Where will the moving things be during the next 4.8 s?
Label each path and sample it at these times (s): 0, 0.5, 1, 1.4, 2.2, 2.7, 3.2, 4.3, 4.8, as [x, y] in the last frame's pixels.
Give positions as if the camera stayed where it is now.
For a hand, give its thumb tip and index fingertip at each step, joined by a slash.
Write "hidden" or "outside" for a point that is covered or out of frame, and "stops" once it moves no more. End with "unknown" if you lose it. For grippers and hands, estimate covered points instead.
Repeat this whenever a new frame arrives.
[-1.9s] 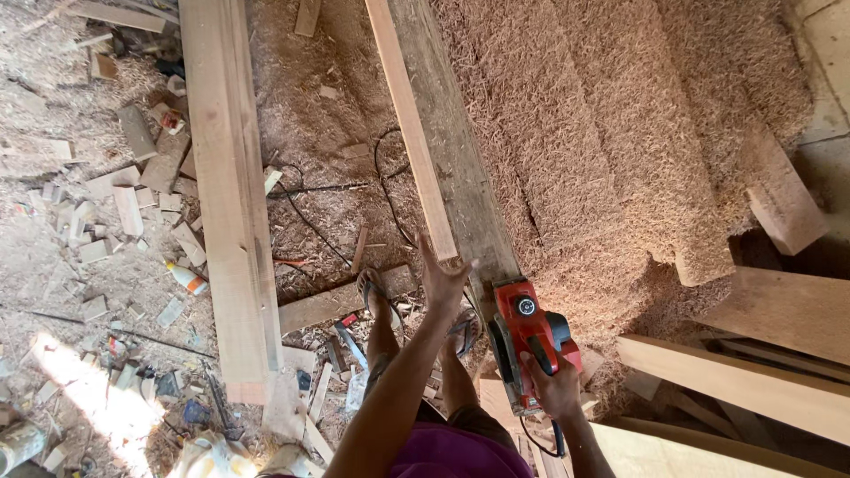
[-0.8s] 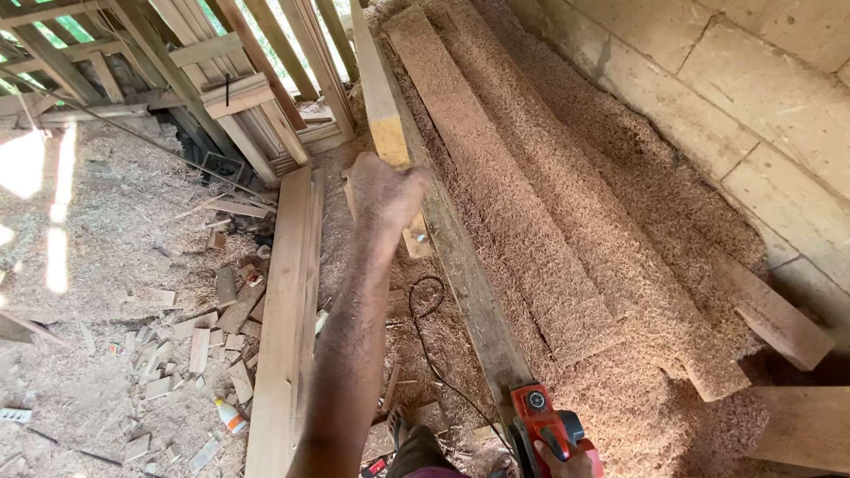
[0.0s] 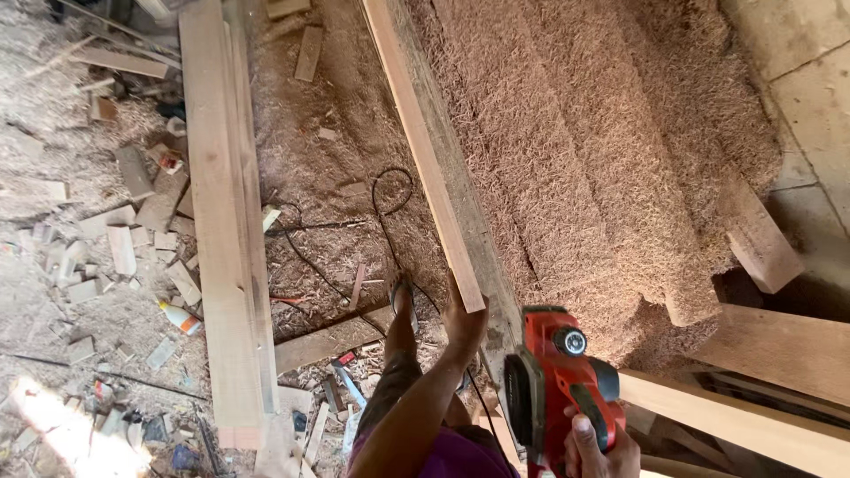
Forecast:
red electric hand planer: [564, 389] [478, 282] [418, 111] [385, 23] [437, 180] outside outside [491, 328] [434, 159]
long pale wooden plank: [418, 139] [408, 80] [399, 52] stops
left hand: [481, 294]/[447, 268] [485, 314]/[470, 301] [381, 254]/[366, 234] [334, 134]/[323, 119] [344, 169]/[344, 164] [318, 80]/[319, 77] [286, 112]/[287, 113] [360, 189]/[363, 178] [334, 163]/[334, 153]
right hand: [576, 415]/[570, 415] [477, 292]/[482, 300] [398, 91]/[406, 97] outside/[376, 3] [422, 175]/[440, 190] outside outside [478, 351]/[494, 335] [421, 156]/[436, 167]

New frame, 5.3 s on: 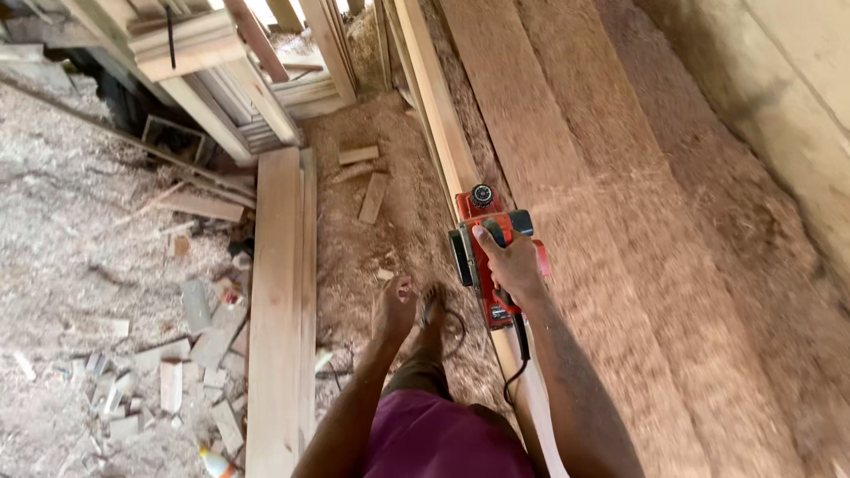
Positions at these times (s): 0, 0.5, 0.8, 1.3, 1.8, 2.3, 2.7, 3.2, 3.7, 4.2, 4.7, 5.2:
red electric hand planer: [489, 247] [435, 87] [414, 21] [473, 184] outside outside [542, 406] [496, 261] [451, 134] [421, 42] outside outside
left hand: [413, 291]/[407, 279] [386, 224]/[383, 216] [370, 245]/[368, 237] [389, 284]/[385, 274] [427, 352]/[428, 343] [419, 352]/[423, 344] [402, 351]/[402, 340] [416, 265]/[400, 240] [383, 176]/[372, 161] [365, 115]/[355, 106] [343, 70]/[337, 67] [329, 32]/[324, 28]
right hand: [477, 231]/[491, 253] [422, 59]/[431, 83] outside [463, 153]/[466, 162] outside outside [530, 408]/[536, 390] [485, 250]/[497, 273] [442, 122]/[454, 146] [410, 28]/[424, 52] outside outside

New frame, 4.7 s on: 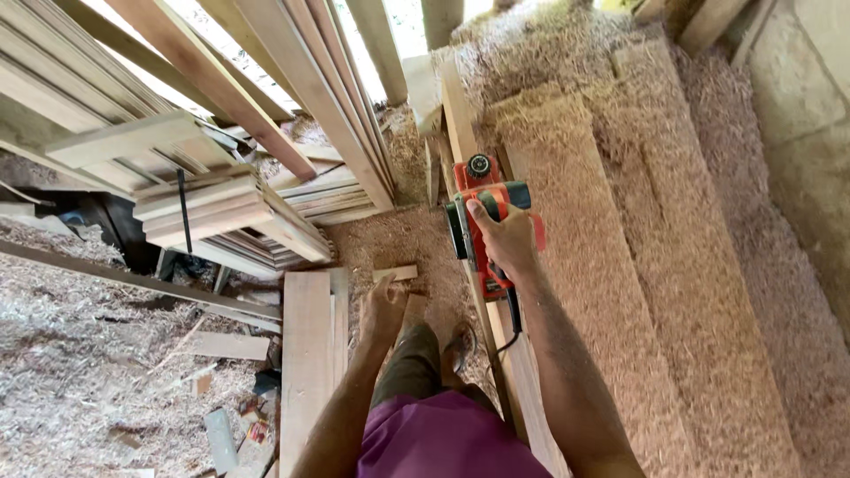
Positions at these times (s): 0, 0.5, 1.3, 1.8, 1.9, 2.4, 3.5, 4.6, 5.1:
red electric hand planer: [487, 219] [457, 97] [532, 368] [502, 288] [493, 241] [459, 78] [539, 423] [461, 89] [483, 185]
left hand: [402, 289]/[393, 275] [384, 234]/[377, 220] [401, 274]/[398, 261] [416, 257]/[414, 244] [409, 254]/[405, 241] [363, 236]/[359, 225] [428, 294]/[423, 280] [358, 212]/[354, 205] [354, 268]/[348, 257]
right hand: [471, 203]/[483, 228] [442, 68]/[445, 82] [529, 391]/[538, 368] [501, 295]/[498, 293] [490, 235]/[486, 243] [447, 33]/[448, 64] [544, 443]/[538, 437] [455, 51]/[454, 83] [479, 138]/[484, 167]

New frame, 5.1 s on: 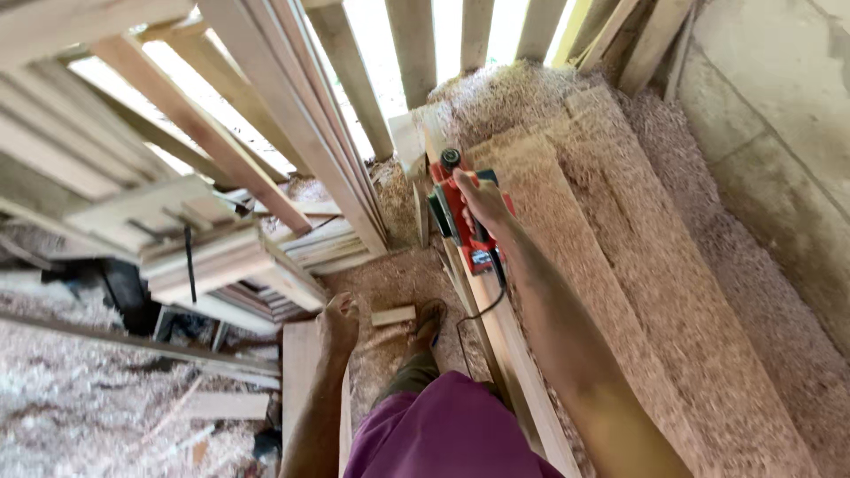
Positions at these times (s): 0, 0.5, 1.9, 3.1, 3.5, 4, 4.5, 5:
red electric hand planer: [466, 212] [539, 412] outside outside outside outside outside outside
long pale wooden plank: [518, 358] [518, 358] [518, 358] [518, 358] [518, 358] [518, 358] outside outside
left hand: [355, 303]/[349, 294] [398, 410]/[389, 394] outside outside outside outside outside outside
right hand: [458, 172]/[465, 197] [542, 380]/[547, 401] outside outside outside outside outside outside

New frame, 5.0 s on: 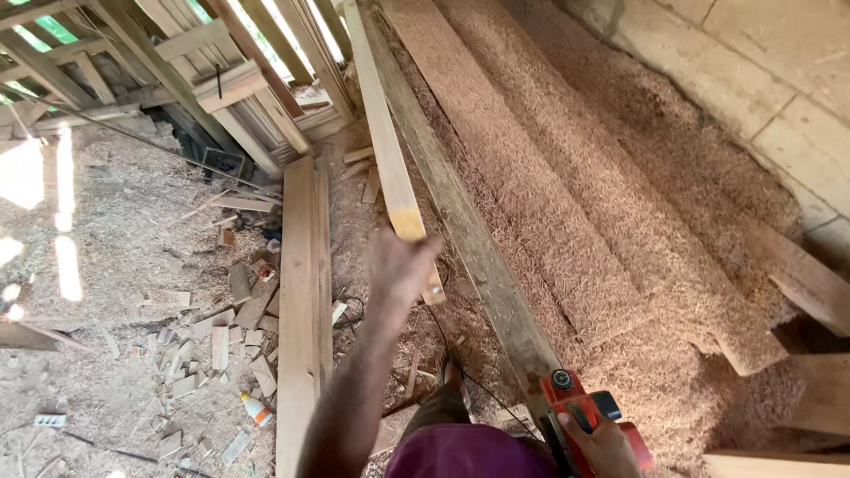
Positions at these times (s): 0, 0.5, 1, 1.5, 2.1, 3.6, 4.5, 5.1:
red electric hand planer: [584, 428] [586, 422] [588, 418] [589, 405] [616, 459] [474, 261] [615, 386] outside
long pale wooden plank: [379, 113] [357, 77] [345, 78] [379, 62] [447, 214] [455, 215] [457, 252] [457, 252]
left hand: [432, 241]/[419, 236] [400, 173]/[391, 176] [386, 180]/[374, 163] [439, 168]/[413, 168] [513, 332]/[477, 302] [538, 392]/[530, 371] [446, 376]/[445, 359] [424, 356]/[421, 367]
right hand: [566, 419]/[575, 414] [566, 407]/[573, 410] [564, 402]/[576, 415] [567, 395]/[573, 393] [608, 463]/[620, 461] [460, 271]/[476, 275] [602, 408]/[616, 406] outside

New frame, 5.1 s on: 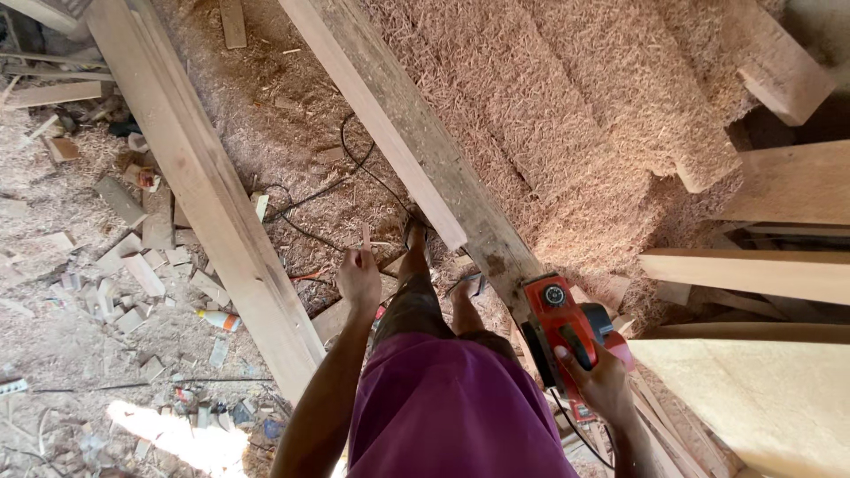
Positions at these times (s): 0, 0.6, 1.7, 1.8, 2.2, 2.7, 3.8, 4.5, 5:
red electric hand planer: [566, 339] [581, 347] [562, 276] [561, 270] [579, 311] [508, 302] [517, 290] [456, 213] [404, 144]
long pale wooden plank: [369, 113] [365, 89] [279, 84] [287, 84] [397, 85] [430, 120] [435, 115] [426, 112] [403, 69]
left hand: [365, 246]/[365, 256] [418, 146]/[378, 128] [340, 233]/[343, 223] [334, 227]/[345, 207] [432, 164]/[416, 158] [405, 128]/[365, 60] [364, 102]/[380, 59] [369, 104]/[381, 73] [413, 110]/[395, 108]
right hand: [561, 349]/[569, 341] [581, 344]/[588, 345] unknown

